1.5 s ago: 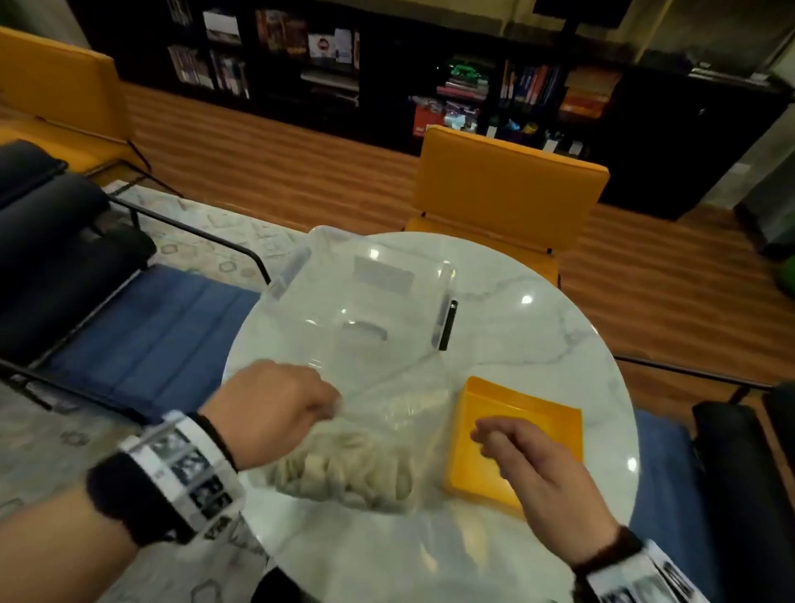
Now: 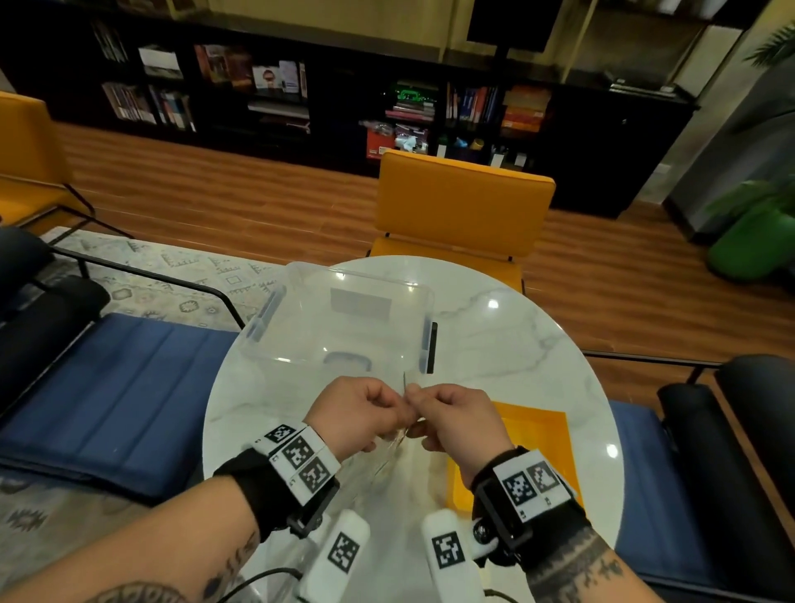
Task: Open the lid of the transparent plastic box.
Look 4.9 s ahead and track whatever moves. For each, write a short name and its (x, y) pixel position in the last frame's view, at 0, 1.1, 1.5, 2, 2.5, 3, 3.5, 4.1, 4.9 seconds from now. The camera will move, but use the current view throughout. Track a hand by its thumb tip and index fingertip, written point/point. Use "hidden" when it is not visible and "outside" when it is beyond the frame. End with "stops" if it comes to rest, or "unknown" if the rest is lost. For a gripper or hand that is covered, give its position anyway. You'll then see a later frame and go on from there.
clear zip bag of white food pieces: (388, 470) (390, 476) (394, 474) (390, 460) (388, 457) (376, 449) (352, 444) (341, 457) (357, 473)
left hand: (415, 412)/(404, 417) (410, 387)/(405, 401) (406, 428)/(391, 433) (359, 393)/(361, 407) (354, 432)/(356, 442) (330, 400)/(334, 431) (286, 396)/(284, 407) (305, 421)/(306, 437) (311, 412)/(309, 432)
right hand: (411, 386)/(407, 408) (409, 410)/(415, 416) (423, 396)/(424, 400) (418, 418)/(427, 437) (413, 433)/(423, 438) (412, 459)/(409, 416) (410, 449)/(395, 435) (379, 433)/(376, 435) (401, 440)/(383, 456)

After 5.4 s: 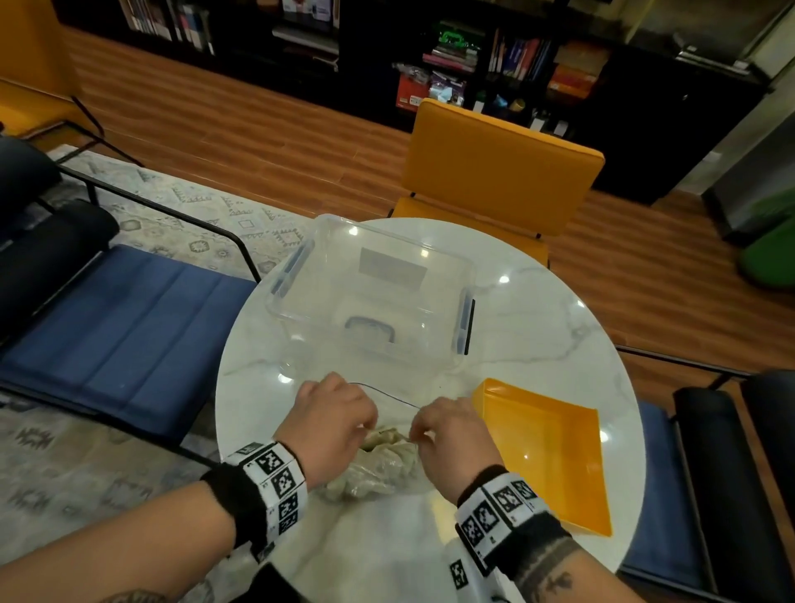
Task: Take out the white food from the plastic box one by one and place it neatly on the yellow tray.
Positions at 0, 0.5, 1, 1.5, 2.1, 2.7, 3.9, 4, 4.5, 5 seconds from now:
clear zip bag of white food pieces: (379, 458) (392, 462) (487, 492) stops
white food piece: hidden hidden hidden hidden hidden hidden hidden hidden (518, 414) (548, 416)
left hand: (363, 438)/(370, 427) (354, 468)/(368, 390) (398, 452)/(406, 409) (405, 450)/(416, 430) (404, 434)/(405, 431) (422, 424)/(403, 440) (419, 409)/(405, 408) (423, 404)/(411, 406) (498, 362)/(492, 385) (538, 410)/(509, 397)
right hand: (423, 433)/(406, 429) (406, 489)/(421, 411) (493, 516)/(490, 477) (507, 522)/(475, 497) (505, 519)/(478, 498) (502, 519)/(478, 497) (500, 483)/(485, 466) (500, 479)/(484, 462) (494, 418)/(497, 420) (526, 410)/(516, 407)

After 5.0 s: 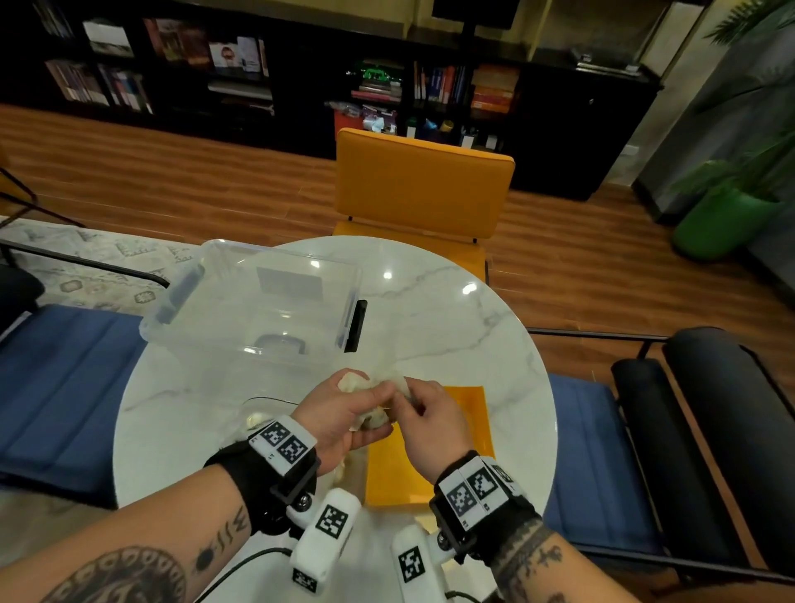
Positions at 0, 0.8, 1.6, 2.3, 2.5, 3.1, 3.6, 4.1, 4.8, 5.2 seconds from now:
white food piece: (395, 389) (393, 410) (384, 395) stops
white food piece: hidden hidden hidden hidden hidden (398, 377) (389, 420) (386, 409) (384, 404) (384, 399)
left hand: (394, 387)/(376, 381) (384, 405)/(382, 407) (375, 415)/(368, 406) (375, 412)/(370, 404) (377, 397)/(362, 406) (377, 385)/(376, 380) (392, 409)/(385, 412) (374, 419)/(364, 413) (373, 423)/(367, 419) (362, 375)/(370, 396)
right hand: (391, 390)/(385, 389) (390, 422)/(387, 421) (384, 404)/(389, 403) (393, 404)/(404, 402) (402, 404)/(409, 403) (399, 384)/(413, 383) (389, 429)/(388, 428) (388, 417)/(394, 414) (386, 405)/(396, 409) (391, 400)/(396, 402)

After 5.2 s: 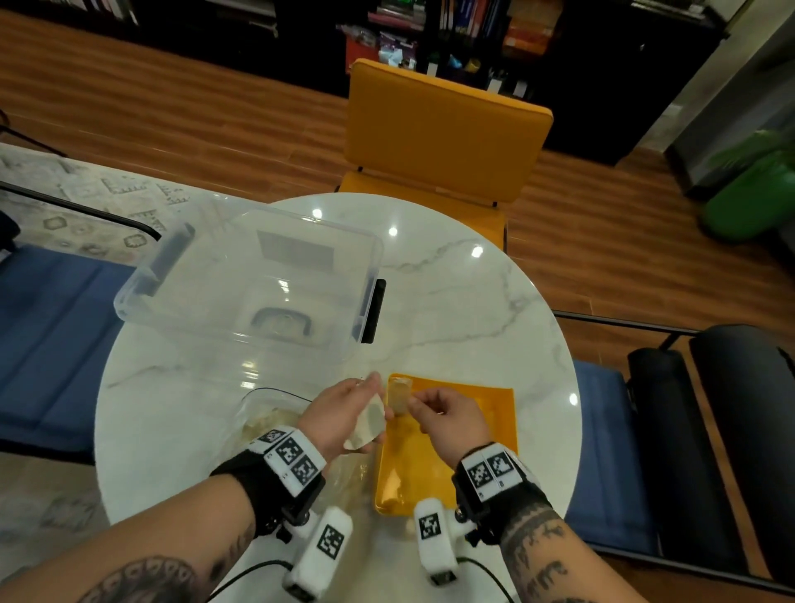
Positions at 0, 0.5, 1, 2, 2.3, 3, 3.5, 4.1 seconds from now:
white food piece: hidden (416, 435) (417, 425) (412, 419) (400, 399) hidden hidden (401, 406)
white food piece: hidden hidden hidden hidden hidden (380, 411) (432, 423) (419, 442)
left hand: (379, 373)/(386, 396) (411, 390)/(429, 408) (415, 407)/(413, 404) (389, 416)/(379, 416) (393, 420)/(380, 410) (387, 430)/(387, 402) (425, 436)/(420, 431) (396, 439)/(400, 437)
right hand: (409, 398)/(414, 401) (405, 428)/(422, 426) (419, 431)/(429, 443) (408, 428)/(420, 429) (394, 415)/(408, 419) (396, 407)/(399, 405) (438, 413)/(440, 418) (421, 447)/(425, 444)

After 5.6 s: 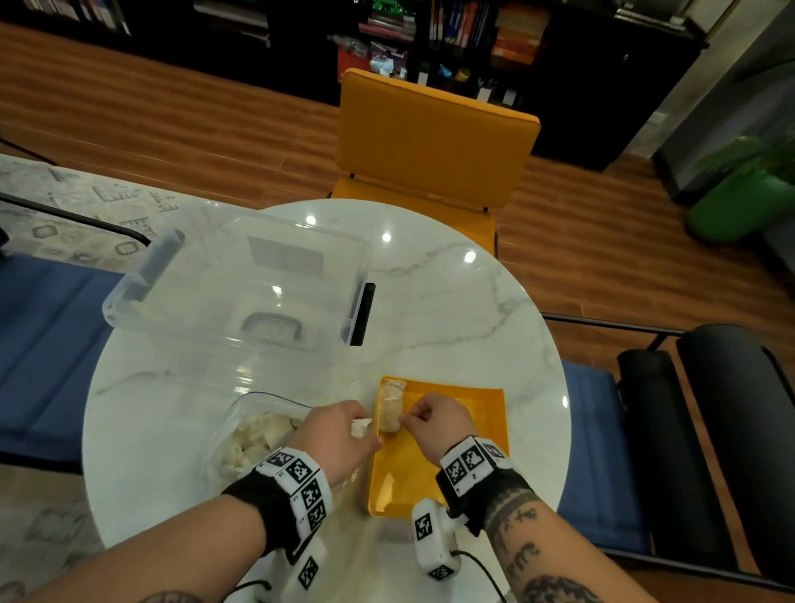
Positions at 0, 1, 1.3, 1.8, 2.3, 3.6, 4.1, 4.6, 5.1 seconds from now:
white food piece: (361, 426) (403, 395) (396, 424) (390, 413) hidden hidden hidden (390, 434) (390, 434)
white food piece: hidden (377, 405) (375, 407) (373, 411) (371, 414) (392, 440) (390, 444) stops
left hand: (382, 437)/(369, 417) (403, 402)/(403, 411) (380, 416)/(372, 403) (379, 435)/(374, 414) (392, 437)/(374, 406) (383, 467)/(375, 429) (375, 463)/(375, 426) (376, 470)/(374, 431) (315, 433)/(321, 429)
right hand: (401, 413)/(410, 416) (414, 396)/(411, 395) (405, 417)/(408, 425) (401, 412)/(393, 410) (392, 400)/(400, 398) (400, 439)/(404, 432) (402, 416)/(392, 413) (398, 435)/(402, 433) (400, 503)/(405, 509)

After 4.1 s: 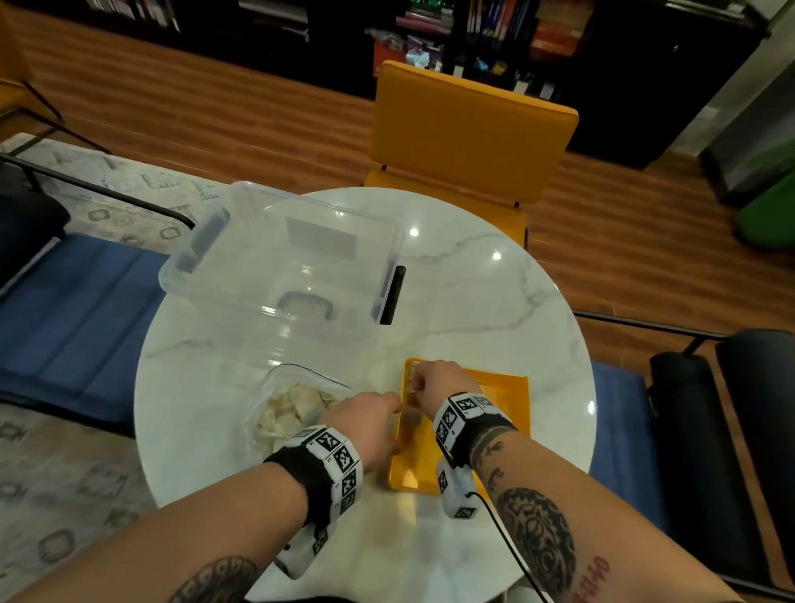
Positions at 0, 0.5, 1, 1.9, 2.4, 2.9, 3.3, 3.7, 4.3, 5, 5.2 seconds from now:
white food piece: hidden hidden hidden hidden hidden (374, 380) (419, 368) (463, 392) (443, 398) (416, 425) (415, 425)
white food piece: hidden hidden hidden hidden (316, 393) (341, 361) (380, 358) (404, 370) (403, 382) (390, 403) (390, 403)
left hand: (398, 438)/(400, 404) (399, 444)/(398, 409) (344, 403)/(350, 400) (324, 412)/(316, 410) (327, 395)/(322, 407) (368, 359)/(370, 370) (404, 353)/(408, 365) (444, 390)/(441, 359) (435, 395)/(429, 389) (399, 415)/(389, 403) (398, 414)/(390, 404)
right hand: (426, 397)/(416, 393) (422, 412)/(426, 411) (421, 477)/(425, 485) (422, 476)/(426, 482) (422, 476)/(426, 482) (417, 472)/(425, 479) (438, 367)/(438, 370) (463, 357)/(446, 354) (446, 381)/(443, 379) (412, 414)/(419, 409) (415, 409)/(424, 399)

